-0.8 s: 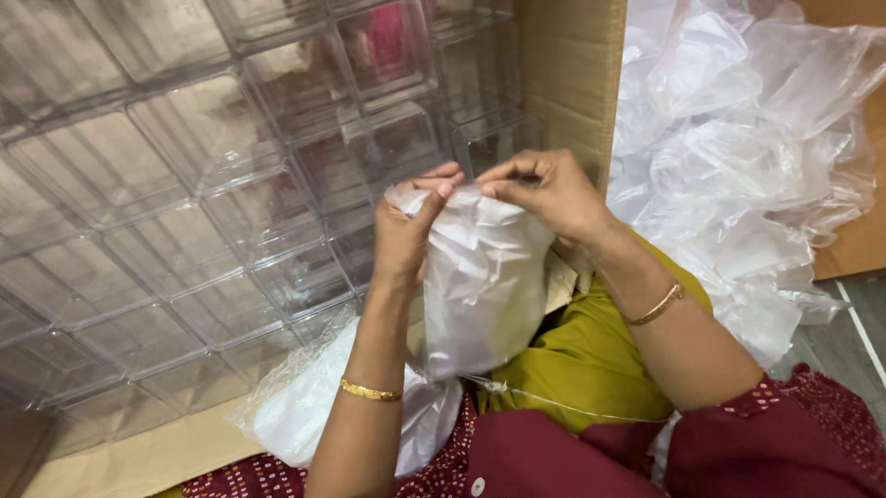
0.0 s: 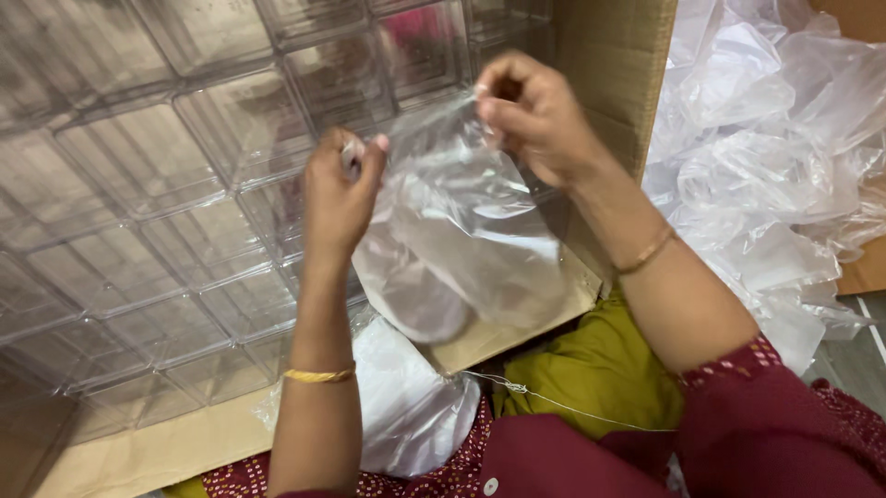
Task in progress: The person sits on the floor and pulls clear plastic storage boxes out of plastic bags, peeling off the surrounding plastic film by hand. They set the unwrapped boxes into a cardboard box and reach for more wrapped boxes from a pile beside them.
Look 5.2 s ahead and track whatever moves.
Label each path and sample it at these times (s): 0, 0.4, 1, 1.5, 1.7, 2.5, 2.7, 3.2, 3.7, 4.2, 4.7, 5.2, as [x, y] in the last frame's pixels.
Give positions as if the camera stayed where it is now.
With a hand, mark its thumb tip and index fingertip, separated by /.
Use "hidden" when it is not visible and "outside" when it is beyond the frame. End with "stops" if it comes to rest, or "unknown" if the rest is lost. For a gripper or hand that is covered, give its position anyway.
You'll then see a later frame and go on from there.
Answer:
bunch of clear plastic bags: [408, 263] [428, 259] [444, 265] [479, 270] [493, 274] [521, 253] [517, 254] [485, 290] [483, 277] [481, 280] [534, 240] [409, 264]
single clear plastic bag: [478, 214] [506, 177] [526, 184] [785, 72] [759, 91] [722, 117] stops
clear plastic box: hidden hidden [510, 162] [791, 81] [736, 87] [719, 126] stops
clear plastic box: hidden hidden hidden hidden hidden hidden hidden [519, 145] [519, 145] [527, 159] [561, 114] [436, 138]
left hand: [383, 148]/[368, 157] [401, 142]/[392, 123] [434, 131]/[440, 124] [460, 146]/[459, 133] [472, 142]/[484, 131] [487, 159]/[483, 143] [491, 156]/[478, 156] [477, 162]/[487, 191] [486, 149]/[470, 137] [482, 149]/[480, 115] [498, 89]/[520, 69] [344, 190]/[366, 167]
right hand: [483, 109]/[481, 102] [513, 114]/[499, 92] [517, 157]/[508, 148] [882, 67]/[826, 67] [844, 79]/[803, 84] [522, 163]/[520, 157] [521, 162]/[510, 155] [536, 171]/[544, 193] [553, 118]/[551, 112] [582, 153]/[563, 115] [632, 88]/[617, 86] [470, 163]/[483, 92]

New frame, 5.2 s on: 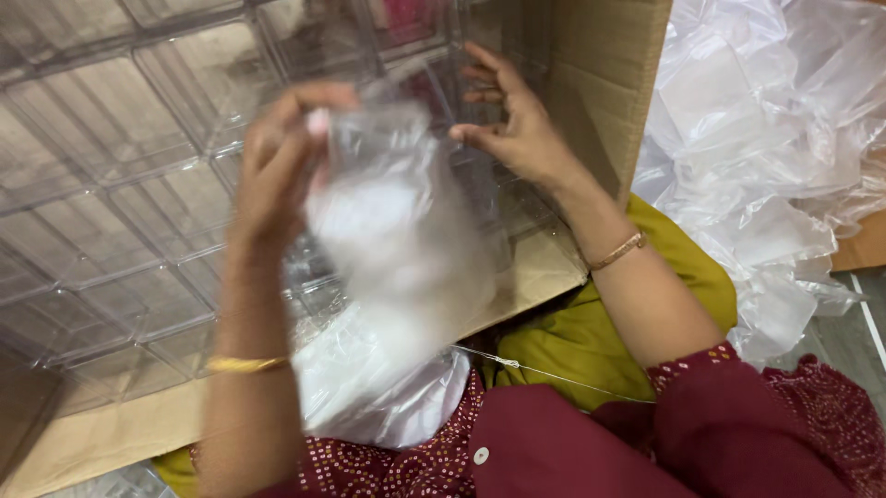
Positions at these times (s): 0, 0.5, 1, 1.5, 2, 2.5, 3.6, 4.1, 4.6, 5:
bunch of clear plastic bags: [395, 235] [349, 340] [393, 349] [414, 378] [414, 382] [409, 383] [407, 379] [388, 337] [390, 351] [414, 374]
clear plastic box: [422, 104] [395, 126] [377, 215] [429, 254] [423, 258] [440, 264] [444, 263] [439, 109] [448, 117] [448, 117]
large cardboard box of clear containers: [312, 180] [312, 180] [312, 180] [312, 180] [312, 180] [312, 180] [312, 180] [312, 180] [312, 176] [275, 190]
left hand: [326, 157]/[348, 133] [308, 237]/[320, 192] [302, 215]/[394, 202] [383, 219]/[435, 236] [378, 218]/[434, 251] [399, 223]/[436, 245] [411, 219]/[429, 246] [383, 235]/[385, 229] [389, 254]/[397, 258] [425, 320]/[434, 320]
right hand: [457, 130]/[472, 54] [430, 105]/[432, 86] [478, 222]/[495, 173] [509, 225]/[525, 199] [469, 260]/[518, 177] [457, 317]/[458, 189] [441, 323]/[435, 199] [394, 140]/[470, 53] [597, 161]/[637, 129] [607, 136]/[632, 128]

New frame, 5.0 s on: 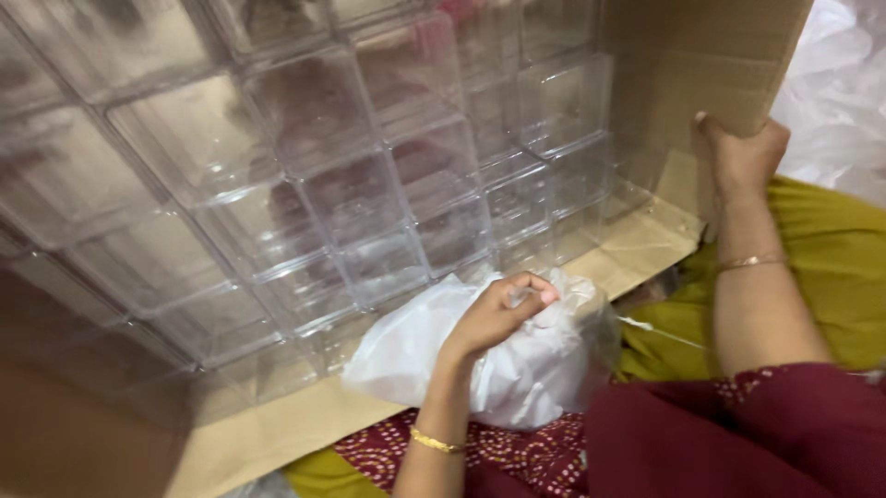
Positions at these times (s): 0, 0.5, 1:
large cardboard box of clear containers: [388, 187] [363, 195] [357, 201]
left hand: [549, 299]/[553, 300] [524, 307]/[530, 300] [496, 299]/[504, 297]
right hand: [699, 116]/[721, 108] [692, 112]/[715, 93] [691, 105]/[714, 88]

